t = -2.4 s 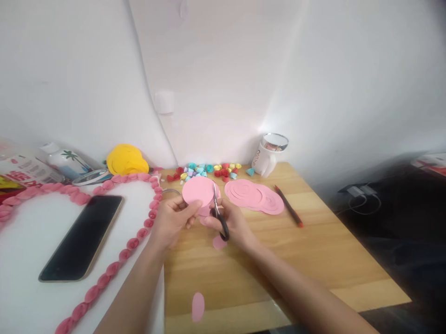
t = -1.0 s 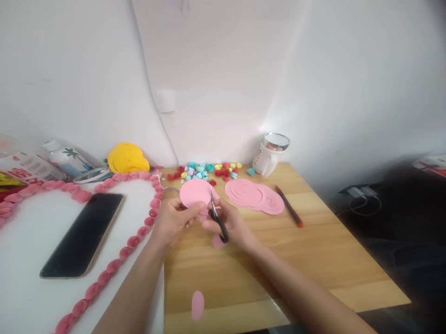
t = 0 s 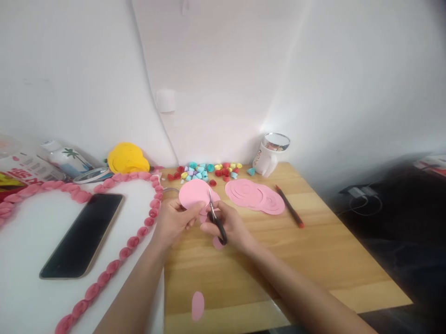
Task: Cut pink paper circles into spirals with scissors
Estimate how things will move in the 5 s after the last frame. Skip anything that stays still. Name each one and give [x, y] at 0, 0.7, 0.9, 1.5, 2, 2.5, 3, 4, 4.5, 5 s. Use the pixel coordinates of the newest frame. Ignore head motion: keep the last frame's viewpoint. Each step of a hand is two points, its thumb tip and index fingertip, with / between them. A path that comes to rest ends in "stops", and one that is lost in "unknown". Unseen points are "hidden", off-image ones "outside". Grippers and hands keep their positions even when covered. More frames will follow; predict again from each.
left hand: [203, 204]/[193, 219] [203, 203]/[194, 214] [201, 203]/[193, 213] [204, 203]/[196, 213] [205, 203]/[197, 212] [202, 202]/[196, 211] [207, 203]/[199, 215] stops

